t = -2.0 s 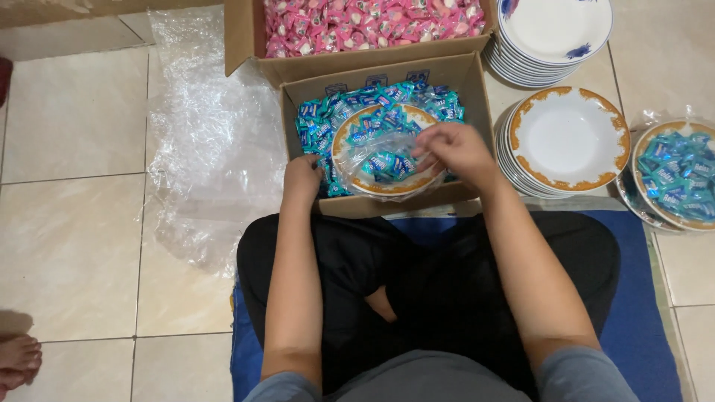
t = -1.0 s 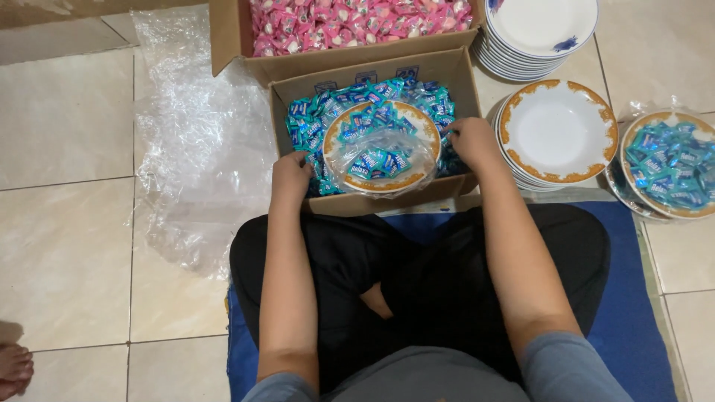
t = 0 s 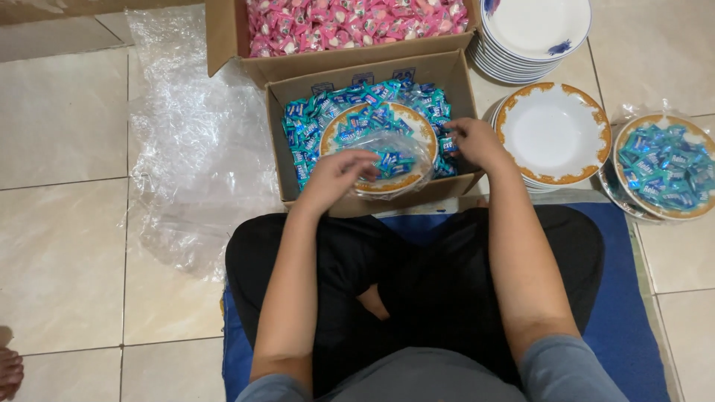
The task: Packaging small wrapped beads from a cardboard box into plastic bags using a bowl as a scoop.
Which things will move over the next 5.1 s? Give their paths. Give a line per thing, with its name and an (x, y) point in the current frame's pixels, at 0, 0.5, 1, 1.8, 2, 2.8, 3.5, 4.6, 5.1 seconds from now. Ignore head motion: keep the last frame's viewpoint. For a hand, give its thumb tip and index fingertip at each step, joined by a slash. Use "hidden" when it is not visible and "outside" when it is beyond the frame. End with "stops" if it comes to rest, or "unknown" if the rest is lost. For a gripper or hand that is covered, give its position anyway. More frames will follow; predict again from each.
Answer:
blue wrapped candy: (449, 142) (447, 139) (438, 119) hidden hidden hidden hidden hidden hidden
blue wrapped candy: hidden hidden hidden (317, 171) (316, 171) (302, 152) hidden hidden hidden
blue wrapped candy: hidden hidden hidden hidden hidden hidden hidden (449, 136) (447, 121)
left hand: (367, 166)/(379, 156) (317, 180)/(325, 176) (318, 177)/(317, 169) (319, 179)/(317, 170) (319, 180)/(316, 171) (308, 154)/(303, 149) (361, 160)/(366, 139) (307, 164)/(306, 163) (309, 164)/(304, 164)
right hand: (455, 141)/(443, 131) (458, 138)/(445, 129) (446, 119)/(433, 106) (437, 151)/(433, 146) (439, 158)/(438, 156) (446, 157)/(442, 153) (445, 155)/(439, 152) (451, 142)/(446, 135) (440, 133)/(438, 120)

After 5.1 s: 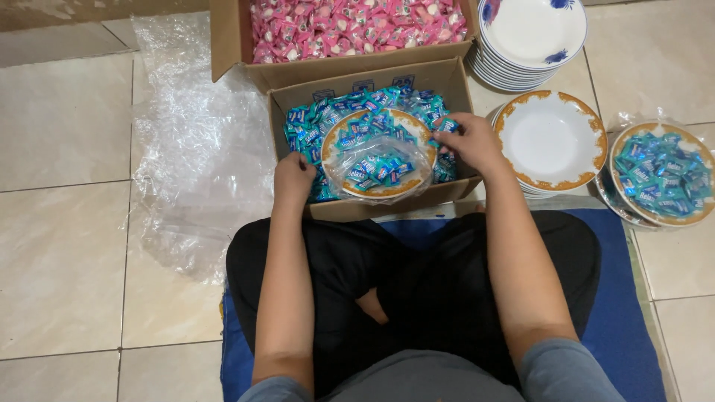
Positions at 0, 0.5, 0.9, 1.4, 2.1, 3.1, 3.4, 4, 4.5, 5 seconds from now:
blue wrapped candy: hidden hidden hidden hidden hidden (446, 150) (425, 146) hidden hidden hidden
left hand: (310, 169)/(305, 168) (311, 169)/(308, 169) (310, 169)/(307, 169) (301, 146)/(301, 140) (328, 157)/(347, 145) (303, 180)/(306, 178) (311, 183)/(312, 178) (312, 188)/(313, 179) (311, 185)/(312, 178) (305, 145)/(304, 128)
right hand: (440, 138)/(439, 125) (448, 129)/(442, 131) (436, 167)/(440, 167) (444, 166)/(441, 157) (443, 164)/(442, 159) (447, 157)/(451, 153) (428, 149)/(426, 138) (445, 149)/(438, 149) (452, 157)/(437, 151) (452, 156)/(439, 145)

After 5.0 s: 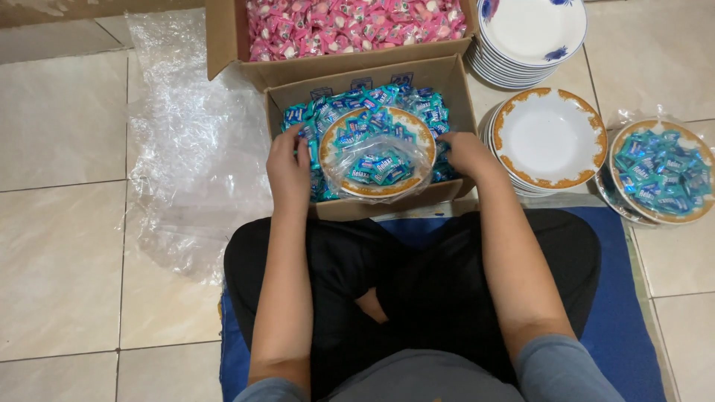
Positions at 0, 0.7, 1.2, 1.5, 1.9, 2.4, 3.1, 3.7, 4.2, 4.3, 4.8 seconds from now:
blue wrapped candy: hidden hidden hidden hidden (312, 154) (372, 168) hidden hidden hidden hidden hidden
left hand: (303, 143)/(302, 125) (311, 165)/(306, 147) (321, 171)/(317, 159) (327, 173)/(324, 167) (309, 163)/(311, 152) (379, 175)/(388, 147) (321, 166)/(322, 172) (311, 167)/(314, 161) (314, 171)/(310, 163) (311, 169)/(308, 162) (305, 163)/(303, 160)
right hand: (451, 153)/(439, 142) (450, 155)/(439, 147) (451, 155)/(438, 146) (450, 156)/(438, 147) (451, 155)/(440, 146) (452, 154)/(439, 144) (450, 150)/(437, 138) (393, 162)/(377, 149) (447, 161)/(444, 159) (423, 173)/(423, 166) (450, 167)/(450, 168)

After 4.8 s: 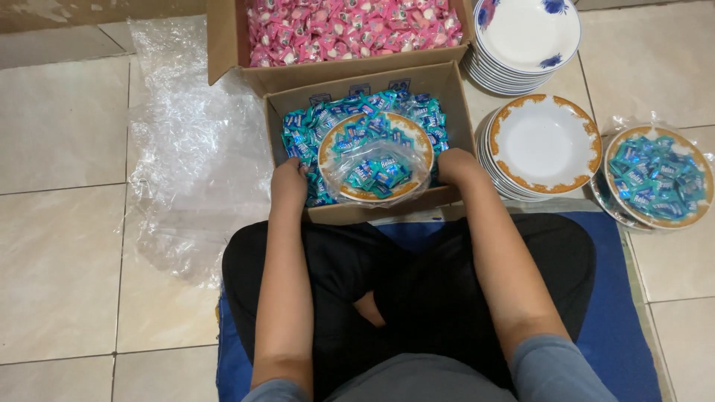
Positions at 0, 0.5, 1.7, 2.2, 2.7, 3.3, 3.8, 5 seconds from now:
blue wrapped candy: hidden hidden (437, 178) (442, 173) (413, 170) hidden hidden hidden
blue wrapped candy: hidden hidden hidden hidden hidden hidden (306, 178) (296, 139)
left hand: (303, 168)/(302, 165) (353, 164)/(361, 149) (317, 167)/(316, 153) (312, 190)/(317, 185) (312, 196)/(318, 191) (311, 195)/(317, 192) (306, 184)/(308, 177) (290, 150)/(297, 136)
right hand: (447, 172)/(447, 173) (445, 176)/(440, 179) (446, 190)/(438, 184) (449, 176)/(438, 171) (420, 179)/(405, 169) (439, 167)/(439, 167) stops

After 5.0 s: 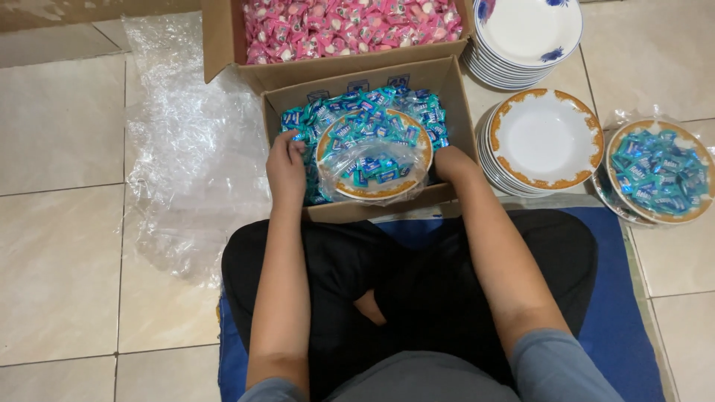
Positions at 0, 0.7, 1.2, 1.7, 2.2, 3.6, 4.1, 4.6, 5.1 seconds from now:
blue wrapped candy: hidden (438, 158) (428, 145) hidden hidden hidden hidden hidden hidden
blue wrapped candy: hidden hidden hidden hidden hidden (443, 150) (448, 146) (408, 151) hidden
left hand: (292, 150)/(298, 135) (309, 178)/(312, 181) (311, 179)/(317, 173) (310, 182)/(316, 173) (310, 185)/(316, 175) (315, 171)/(310, 153) (315, 171)/(316, 158) (304, 167)/(295, 139) (306, 173)/(301, 163)
right hand: (443, 168)/(443, 167) (444, 154)/(441, 155) (437, 145)/(431, 138) (447, 129)/(439, 126) (440, 162)/(437, 164) (444, 158)/(441, 150) (449, 153)/(446, 148) (402, 162)/(395, 147) (389, 150)/(386, 139)

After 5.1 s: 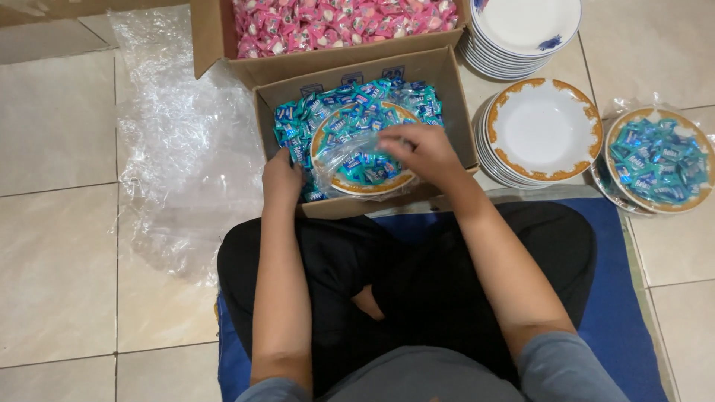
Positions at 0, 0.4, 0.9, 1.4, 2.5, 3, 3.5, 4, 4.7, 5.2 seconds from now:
blue wrapped candy: hidden hidden (434, 139) (440, 136) (420, 135) hidden hidden hidden hidden hidden
left hand: (301, 171)/(295, 161) (298, 168)/(291, 157) (298, 167)/(287, 155) (359, 181)/(365, 171) (308, 181)/(311, 176) (311, 182)/(312, 177) (310, 183)/(311, 177) (301, 180)/(303, 174) (363, 158)/(366, 142) (297, 166)/(299, 148)
right hand: (383, 146)/(379, 135) (434, 149)/(430, 148) (440, 148)/(427, 142) (443, 145)/(435, 137) (423, 138)/(412, 121) (368, 186)/(355, 180) (441, 137)/(436, 136) (439, 155)/(436, 157) (442, 156)/(440, 155) (451, 142)/(455, 138)

